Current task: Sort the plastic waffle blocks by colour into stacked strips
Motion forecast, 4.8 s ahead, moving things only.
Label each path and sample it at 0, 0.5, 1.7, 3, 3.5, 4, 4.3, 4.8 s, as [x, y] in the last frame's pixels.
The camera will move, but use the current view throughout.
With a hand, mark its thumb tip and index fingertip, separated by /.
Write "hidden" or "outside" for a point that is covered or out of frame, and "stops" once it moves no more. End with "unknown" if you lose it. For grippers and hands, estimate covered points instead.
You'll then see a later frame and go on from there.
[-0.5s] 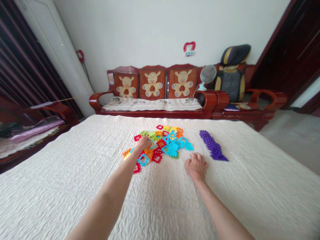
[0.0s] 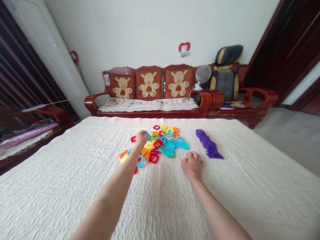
small blue waffle block: [146, 134] [162, 138] hidden hidden hidden hidden hidden hidden
left hand: [149, 135]/[149, 133] [159, 140]/[160, 134] [142, 159]/[142, 156] [140, 156]/[140, 156] [165, 136]/[165, 134] unknown
right hand: [187, 159]/[187, 155] [187, 159]/[187, 154] [184, 166]/[183, 162] stops

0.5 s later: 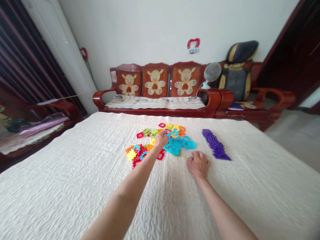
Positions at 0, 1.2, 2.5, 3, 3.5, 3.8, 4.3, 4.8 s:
left hand: [164, 137]/[165, 132] [147, 156]/[147, 152] [145, 152]/[145, 152] [171, 134]/[170, 132] unknown
right hand: [192, 157]/[192, 153] [188, 165]/[188, 161] stops

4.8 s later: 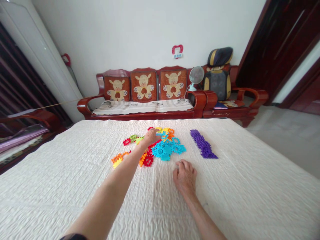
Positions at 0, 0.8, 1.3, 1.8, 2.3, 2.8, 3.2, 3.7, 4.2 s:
blue cut-out waffle block: [164, 136] [164, 136] [164, 136] [169, 135] [169, 135] [169, 135] [170, 135] [168, 135] [166, 134]
blue square-frame waffle block: hidden hidden [173, 153] [174, 162] stops
left hand: [159, 136]/[159, 132] [174, 155]/[170, 142] [172, 141]/[169, 137] [168, 139]/[170, 138] [161, 139]/[163, 138] [173, 145]/[173, 145] [168, 138]/[172, 135] [168, 135]/[164, 137] [163, 134]/[164, 132]
right hand: [178, 169]/[176, 164] [180, 146]/[183, 142] stops

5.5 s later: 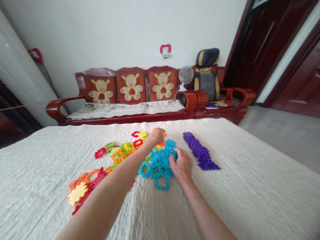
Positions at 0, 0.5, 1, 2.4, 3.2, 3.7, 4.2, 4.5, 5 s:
blue waffle block: hidden hidden hidden hidden hidden [170, 149] [172, 142] [170, 146] [170, 144]
right hand: [173, 155]/[173, 149] [173, 155]/[173, 150] [173, 155]/[173, 150] [172, 142]/[172, 139] [174, 137]/[174, 136] [168, 147]/[172, 143] [175, 138]/[173, 138] [172, 143]/[169, 143] [172, 148]/[168, 140]

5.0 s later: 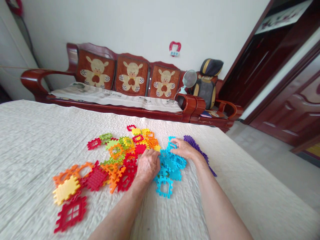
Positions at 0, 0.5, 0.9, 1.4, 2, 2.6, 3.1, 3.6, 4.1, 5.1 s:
blue waffle block: [172, 146] [172, 138] [172, 139] [173, 139] hidden hidden hidden hidden hidden hidden
blue cut-out waffle block: hidden hidden [170, 151] [171, 149] [172, 136] stops
blue open-centre waffle block: hidden hidden hidden hidden hidden hidden hidden [177, 157] [177, 145] [175, 146]
right hand: [173, 150]/[170, 141] [176, 142]/[169, 135] [174, 146]/[170, 136] [172, 154]/[169, 145] [171, 139]/[175, 133] [171, 150]/[170, 144] [170, 155]/[169, 150] [178, 167]/[174, 155] [178, 152]/[174, 141] [174, 149]/[177, 151]

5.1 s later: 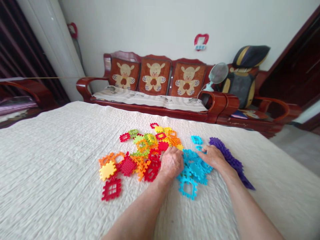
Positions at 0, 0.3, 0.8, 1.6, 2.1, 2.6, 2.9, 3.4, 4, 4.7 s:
blue open-centre waffle block: [199, 148] [196, 146] [189, 143] [198, 147] [199, 150] [199, 149] [200, 149] [196, 137] [196, 138] [199, 140]
right hand: [198, 151]/[201, 153] [193, 146]/[194, 151] [188, 145]/[190, 149] [194, 146]/[196, 146] [200, 152]/[200, 146] [196, 150]/[200, 147] [196, 151]/[202, 146] [195, 138]/[199, 135] [193, 140]/[199, 136] [196, 156]/[195, 151]

